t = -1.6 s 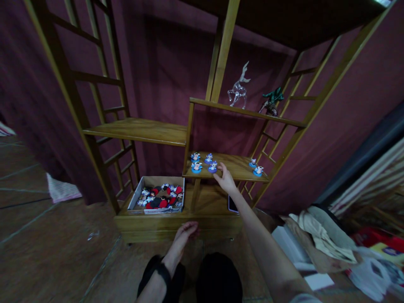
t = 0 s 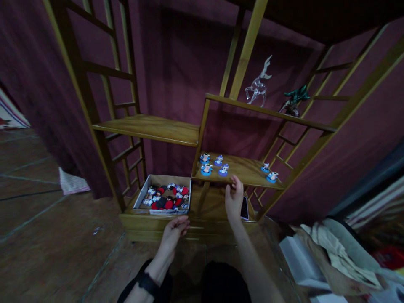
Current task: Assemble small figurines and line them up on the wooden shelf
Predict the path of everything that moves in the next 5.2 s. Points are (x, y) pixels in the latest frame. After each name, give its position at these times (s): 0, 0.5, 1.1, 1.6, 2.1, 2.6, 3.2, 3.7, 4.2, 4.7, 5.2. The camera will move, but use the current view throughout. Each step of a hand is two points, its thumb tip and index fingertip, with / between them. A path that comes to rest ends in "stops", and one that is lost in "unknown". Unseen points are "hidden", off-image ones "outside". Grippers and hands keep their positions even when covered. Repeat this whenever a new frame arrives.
round purple base: hidden hidden hidden (172, 207) (171, 206) (176, 198) (150, 185) (137, 187) (132, 186) (131, 186) (163, 185)
left hand: (189, 223)/(187, 218) (159, 189)/(156, 186) (131, 188)/(129, 184) (131, 188)/(128, 184) (136, 187)/(133, 183) (175, 192)/(175, 191) (153, 184)/(152, 183) (141, 188)/(138, 184) (135, 188)/(131, 185) (133, 188)/(130, 185) (163, 188)/(163, 183)
right hand: (229, 187)/(233, 177) (194, 212)/(192, 204) (180, 204)/(174, 205) (176, 206)/(172, 203) (173, 206)/(173, 203) (178, 196)/(180, 196) (184, 194)/(184, 194) (182, 199)/(181, 199) (174, 192)/(169, 192) (156, 200)/(157, 197) (178, 199)/(178, 198)

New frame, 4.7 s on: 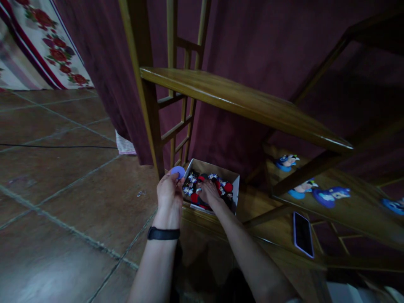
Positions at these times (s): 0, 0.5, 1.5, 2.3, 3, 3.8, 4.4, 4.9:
round purple base: (177, 173) (216, 183) (238, 203) (237, 207) (236, 209) (233, 211) (231, 213) (230, 206)
small white and purple duck figure: hidden (236, 209) (244, 201) (242, 202) (240, 205) (238, 205) (235, 209) (232, 197)
left hand: (180, 176)/(176, 171) (215, 186)/(216, 179) (242, 200)/(238, 198) (241, 206)/(235, 201) (238, 205)/(232, 203) (232, 206)/(232, 204) (234, 206)/(229, 206) (229, 200)/(226, 200)
right hand: (198, 191)/(198, 186) (237, 212)/(233, 207) (245, 205)/(244, 196) (244, 207)/(243, 196) (242, 209)/(238, 198) (238, 209)/(236, 200) (238, 214)/(232, 202) (239, 205)/(234, 201)

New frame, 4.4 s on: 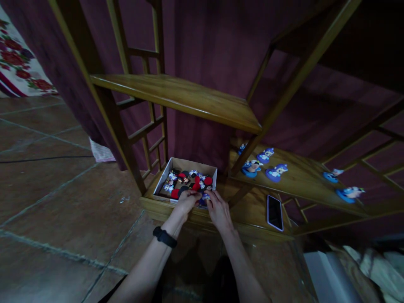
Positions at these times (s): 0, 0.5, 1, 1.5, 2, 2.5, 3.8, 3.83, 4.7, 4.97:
round purple base: (203, 200) (202, 194) (204, 192) (206, 195) (207, 194) (207, 190) stops
small white and purple duck figure: (206, 196) (204, 187) (210, 189) (211, 190) (210, 189) (210, 193) (208, 196) (208, 196) (209, 199) (209, 200)
left hand: (206, 194)/(202, 195) (201, 189)/(199, 190) (209, 197)/(205, 189) (206, 197)/(203, 192) (207, 196)/(203, 191) (208, 194)/(205, 186) (204, 189)/(204, 183) (204, 189)/(204, 183) (209, 194)/(209, 188) (209, 194)/(208, 188)
right hand: (210, 200)/(204, 191) (209, 193)/(207, 190) (209, 193)/(208, 189) (210, 193)/(208, 190) (210, 193)/(209, 189) (211, 193)/(209, 187) (215, 191)/(211, 188) (215, 191)/(212, 188) (213, 194)/(213, 189) (213, 194)/(212, 189)

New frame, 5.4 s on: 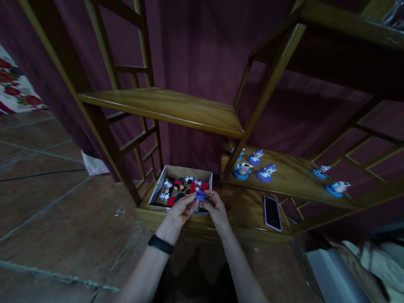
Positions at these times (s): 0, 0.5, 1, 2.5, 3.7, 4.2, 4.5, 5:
round purple base: (200, 196) (202, 200) (199, 202) (200, 203) (206, 215) (209, 271) (214, 280) (217, 288)
small white and purple duck figure: (201, 203) (207, 195) (204, 196) (203, 197) (206, 207) (209, 258) (215, 268) (216, 272)
left hand: (196, 195)/(195, 194) (202, 202)/(199, 198) (199, 204)/(194, 201) (202, 204)/(197, 199) (204, 213)/(203, 207) (205, 266)/(206, 259) (210, 274)/(211, 267) (213, 277)/(213, 277)
right hand: (204, 201)/(204, 193) (207, 197)/(205, 194) (204, 200)/(202, 195) (203, 201)/(201, 201) (214, 215)/(212, 209) (221, 275)/(217, 265) (223, 280)/(222, 272) (227, 288)/(223, 280)

